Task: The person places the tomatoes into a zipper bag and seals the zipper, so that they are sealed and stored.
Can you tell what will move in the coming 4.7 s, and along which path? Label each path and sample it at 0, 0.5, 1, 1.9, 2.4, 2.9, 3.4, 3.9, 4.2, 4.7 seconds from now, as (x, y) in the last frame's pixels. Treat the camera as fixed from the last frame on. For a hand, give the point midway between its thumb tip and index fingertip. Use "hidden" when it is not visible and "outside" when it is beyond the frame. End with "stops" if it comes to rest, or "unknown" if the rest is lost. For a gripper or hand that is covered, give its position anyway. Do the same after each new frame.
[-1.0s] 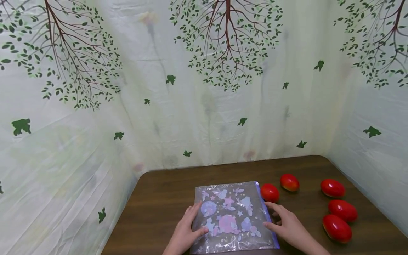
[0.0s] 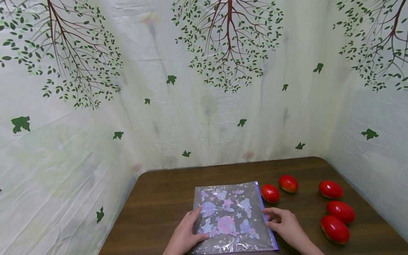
clear patterned zipper bag: (231, 216) (231, 216) (231, 215) (231, 216) (232, 214) (224, 212) (221, 210) stops
left hand: (200, 220) (199, 222) (197, 221) (200, 214) (223, 206) (245, 196) (251, 197) (253, 199) (250, 198) (247, 196)
right hand: (258, 217) (259, 214) (260, 211) (258, 204) (256, 200) (255, 200) (254, 199) (254, 198) (254, 197) (257, 192)

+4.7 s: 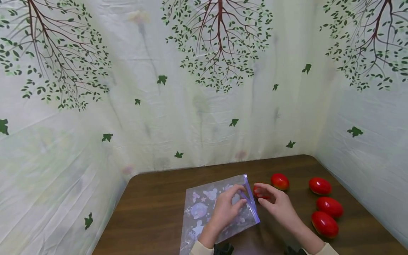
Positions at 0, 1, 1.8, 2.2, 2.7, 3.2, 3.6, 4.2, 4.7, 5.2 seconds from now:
red tomato: (259, 191) (261, 191) (261, 190) (261, 189) (261, 186) (261, 183) (259, 181) (252, 182) (245, 188) (240, 193)
left hand: (240, 195) (237, 193) (235, 191) (234, 191) (233, 189) (233, 188) (233, 188) (231, 187) stops
right hand: (250, 191) (251, 189) (251, 191) (252, 189) (251, 186) (251, 182) (249, 180) (243, 181) (238, 185) (234, 190)

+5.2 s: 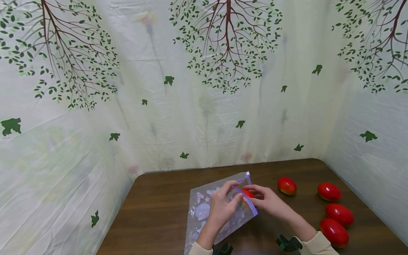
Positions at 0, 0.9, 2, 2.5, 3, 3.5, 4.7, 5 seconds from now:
right hand: (239, 193) (236, 197) (249, 185) (255, 180) (266, 177) (274, 178) (278, 184) (279, 183)

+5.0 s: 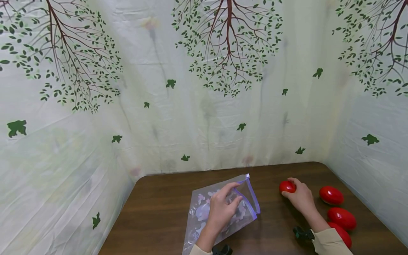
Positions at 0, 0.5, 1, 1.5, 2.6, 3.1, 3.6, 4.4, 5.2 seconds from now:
red tomato: (288, 188) (287, 185) (285, 182) (277, 179) (260, 184) (253, 191) (247, 195) (237, 209) (237, 209)
right hand: (280, 186) (279, 183) (276, 180) (269, 177) (252, 182) (245, 188) (240, 192) (240, 194) (263, 188)

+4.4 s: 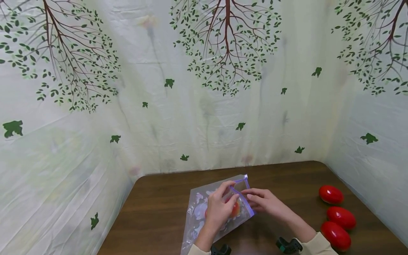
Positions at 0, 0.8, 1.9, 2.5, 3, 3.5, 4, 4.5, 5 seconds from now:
red tomato: (331, 195) (331, 195) (331, 195) (331, 195) (330, 192) (329, 192) (332, 189) (329, 185) (323, 180)
right hand: (239, 194) (262, 187) (305, 180) (317, 186) (319, 190) (319, 190) (320, 188) (317, 184) (311, 179)

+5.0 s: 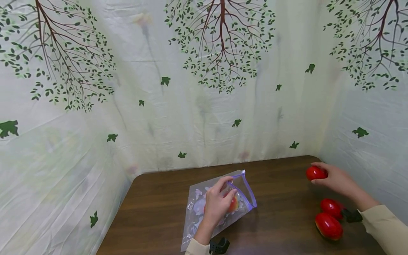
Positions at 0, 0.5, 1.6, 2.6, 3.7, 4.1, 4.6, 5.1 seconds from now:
red tomato: (316, 174) (305, 170) (286, 168) (269, 174) (251, 182) (246, 186) (242, 188) (234, 200)
right hand: (304, 173) (293, 170) (277, 166) (260, 172) (243, 182) (238, 184) (236, 186) (233, 187)

